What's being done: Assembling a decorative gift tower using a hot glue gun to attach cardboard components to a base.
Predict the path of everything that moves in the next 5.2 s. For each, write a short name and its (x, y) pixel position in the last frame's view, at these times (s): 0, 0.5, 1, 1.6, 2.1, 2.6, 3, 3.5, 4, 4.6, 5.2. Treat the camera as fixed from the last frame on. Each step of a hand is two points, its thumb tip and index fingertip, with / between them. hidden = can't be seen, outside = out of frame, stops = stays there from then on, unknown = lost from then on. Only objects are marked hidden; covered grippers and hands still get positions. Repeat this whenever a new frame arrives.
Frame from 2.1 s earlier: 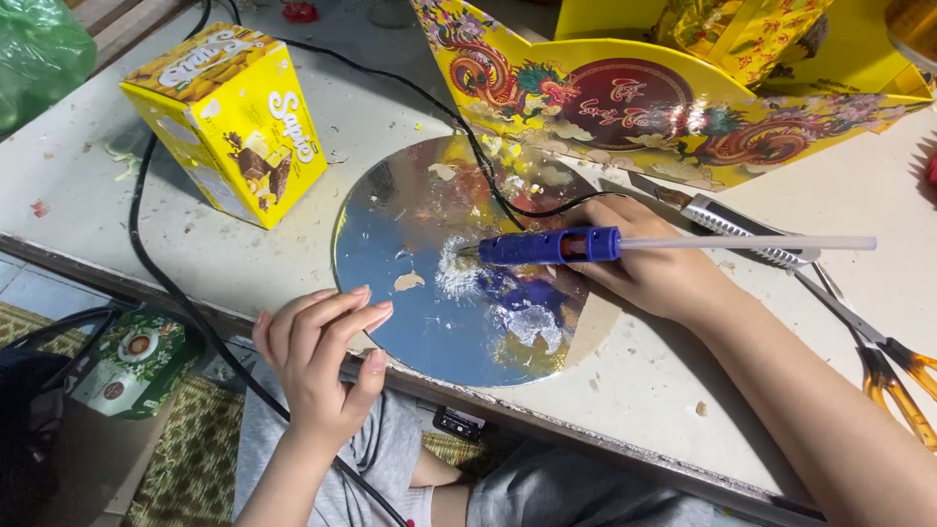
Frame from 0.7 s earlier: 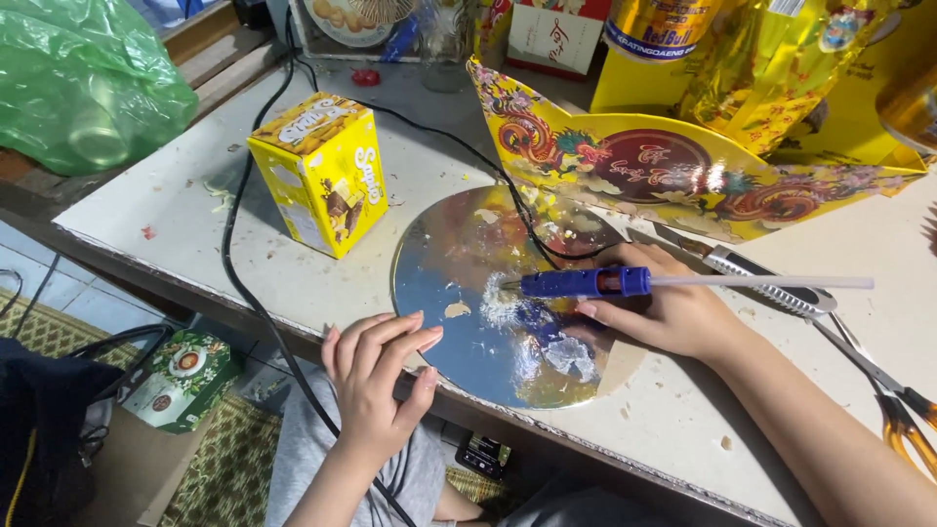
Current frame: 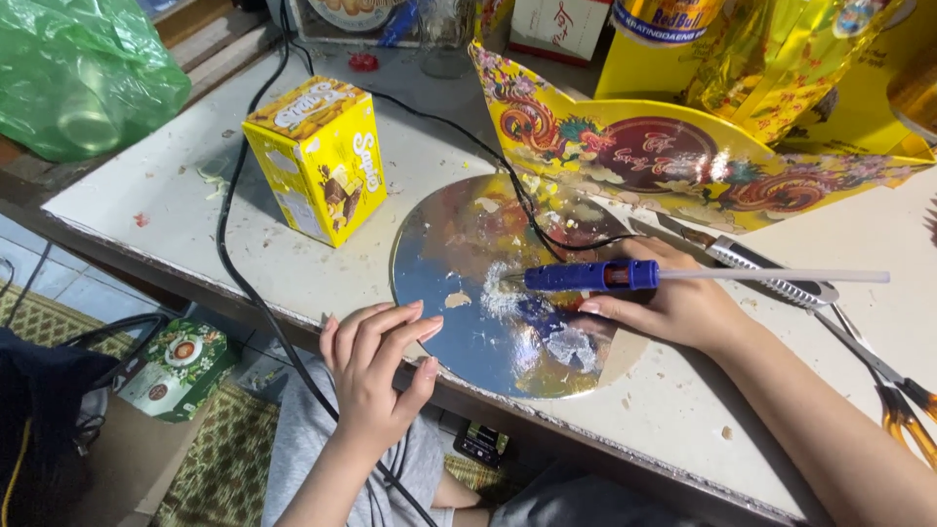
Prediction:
right hand: (590, 310)/(605, 275) (589, 299)/(610, 272) (590, 298)/(617, 281) (596, 298)/(611, 276) (590, 300)/(610, 262) (596, 293)/(613, 272) (586, 297)/(615, 272) (591, 293)/(619, 262) (592, 292)/(622, 275) (603, 289)/(628, 272) (605, 311)/(608, 268)

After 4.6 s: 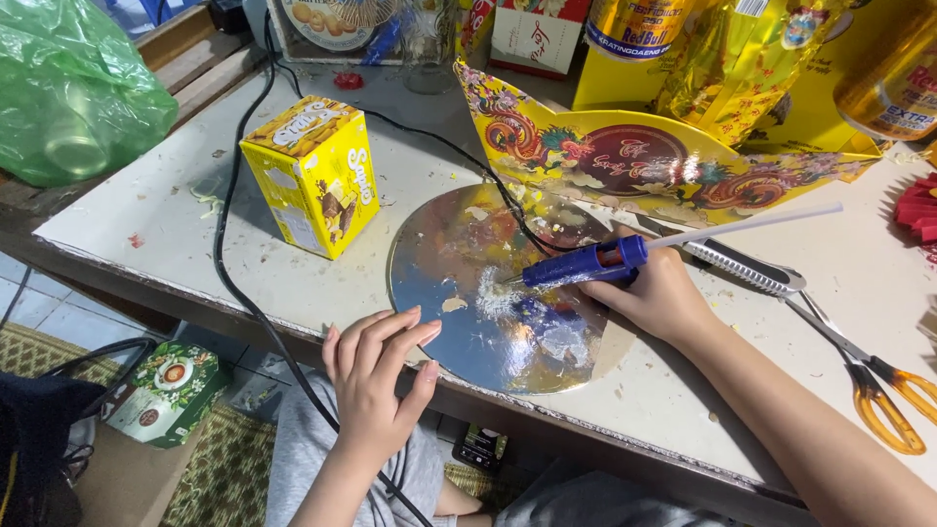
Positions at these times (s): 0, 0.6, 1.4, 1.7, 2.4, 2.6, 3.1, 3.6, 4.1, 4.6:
blue hot glue gun: (589, 265) (583, 282) (575, 309) (575, 313) stops
right hand: (586, 285)/(608, 268) (589, 306)/(590, 265) (595, 302)/(572, 257) (600, 300)/(575, 259) (600, 302)/(575, 267) stops

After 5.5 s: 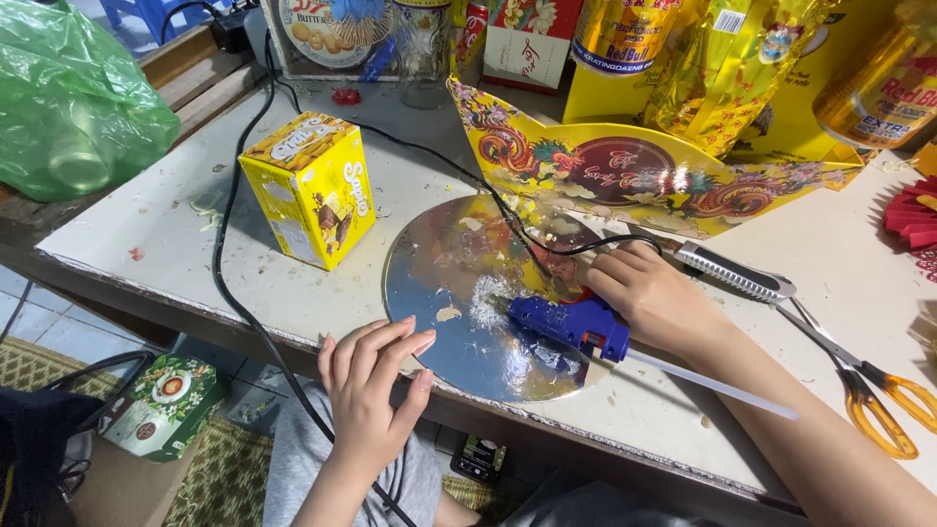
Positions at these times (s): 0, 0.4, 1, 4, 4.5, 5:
blue hot glue gun: (572, 322) (574, 325) (572, 329) (591, 347) (583, 350) (573, 322)
right hand: (596, 304)/(590, 278) (597, 302)/(591, 278) (596, 299)/(589, 278) (600, 331)/(598, 307) (595, 338)/(590, 311) (578, 316)/(554, 277)

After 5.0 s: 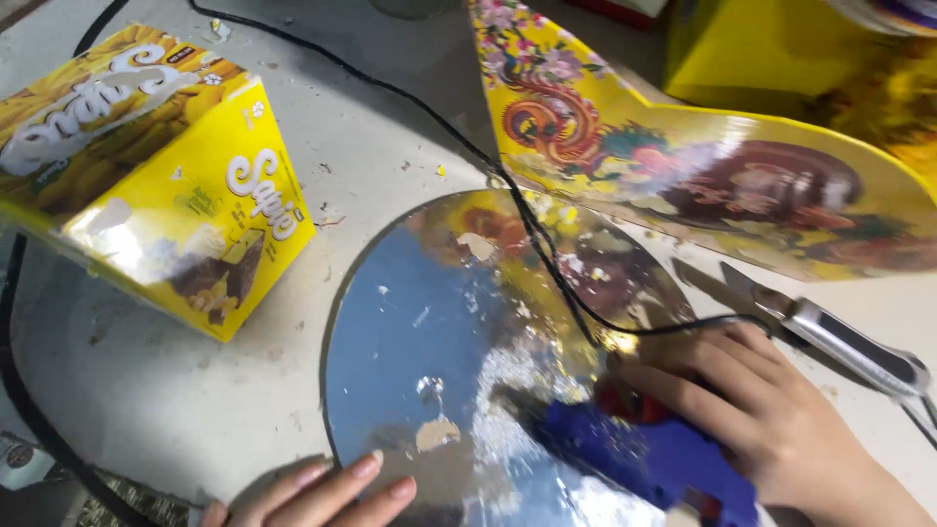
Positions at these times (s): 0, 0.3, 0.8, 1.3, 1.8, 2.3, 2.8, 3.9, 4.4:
blue hot glue gun: (651, 454) (618, 413) (638, 359) (631, 336) (629, 330) (620, 318) (625, 331) (627, 341) (631, 326)
left hand: outside/(400, 476) (391, 525)/(393, 445) outside/(400, 455) (396, 523)/(400, 456) (395, 514)/(400, 454) (395, 516)/(399, 454) (396, 518)/(401, 455) (395, 518)/(400, 455) outside/(401, 462)
right hand: (657, 441)/(623, 366) (635, 427)/(626, 345) (660, 416)/(684, 353) (695, 406)/(684, 330) (682, 402)/(674, 318) (680, 410)/(661, 305) (686, 390)/(666, 327) (681, 409)/(656, 352) (687, 383)/(659, 336)

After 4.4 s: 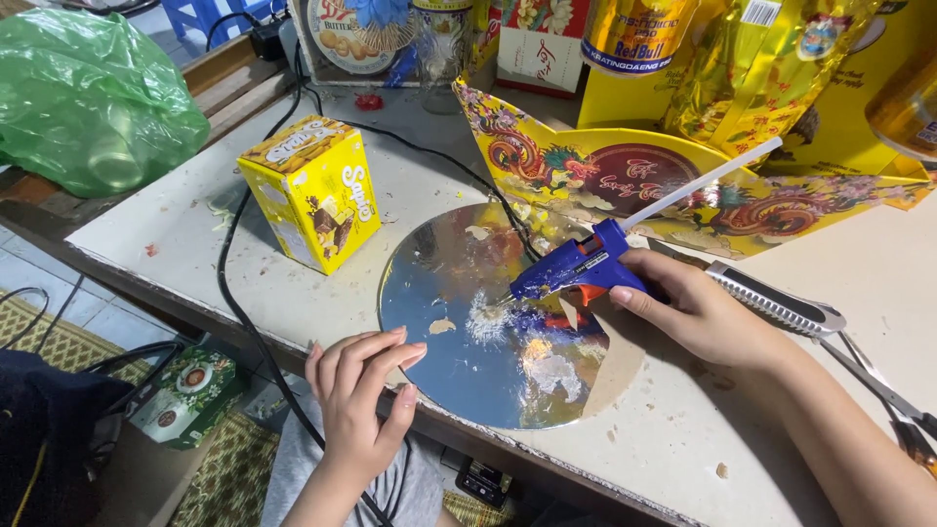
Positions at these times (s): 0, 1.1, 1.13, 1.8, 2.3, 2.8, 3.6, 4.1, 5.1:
blue hot glue gun: (581, 265) (565, 265) (565, 264) (571, 264) (558, 263) (561, 263) (564, 261) (568, 257) (572, 261)
left hand: (416, 389)/(421, 351) (415, 391)/(422, 350) (415, 391)/(422, 350) (417, 390)/(422, 351) (417, 390)/(421, 350) (415, 389)/(422, 350) (414, 388)/(421, 348) (413, 389)/(420, 350) (435, 396)/(423, 351)
right hand: (621, 298)/(606, 275) (605, 298)/(591, 272) (604, 297)/(588, 273) (615, 295)/(598, 270) (599, 293)/(592, 260) (596, 305)/(587, 266) (602, 304)/(594, 262) (602, 294)/(599, 257) (608, 302)/(605, 264)

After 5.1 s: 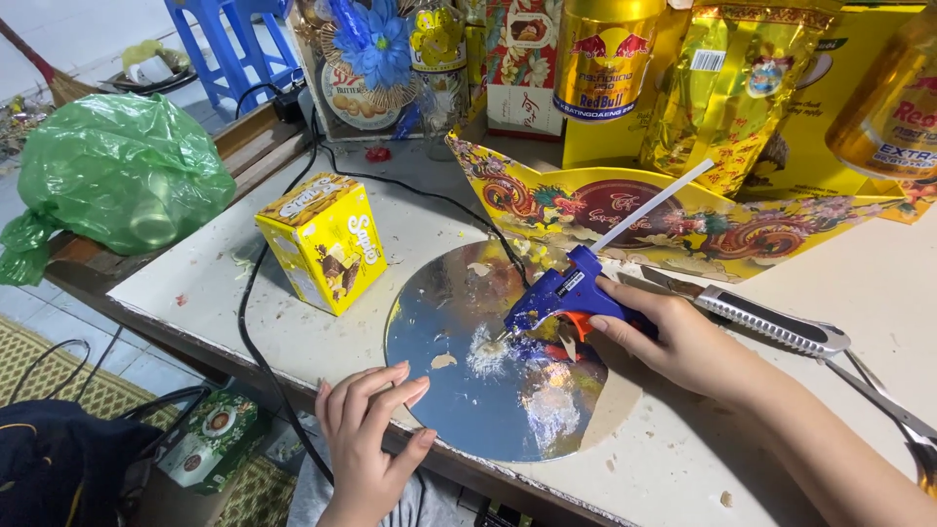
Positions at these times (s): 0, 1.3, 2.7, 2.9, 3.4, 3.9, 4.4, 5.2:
right hand: (603, 330)/(600, 292) (598, 333)/(595, 294) (611, 310)/(612, 280) (607, 313)/(606, 282) (595, 326)/(600, 285) (591, 329)/(596, 279) (590, 333)/(600, 285) (587, 339)/(600, 290)

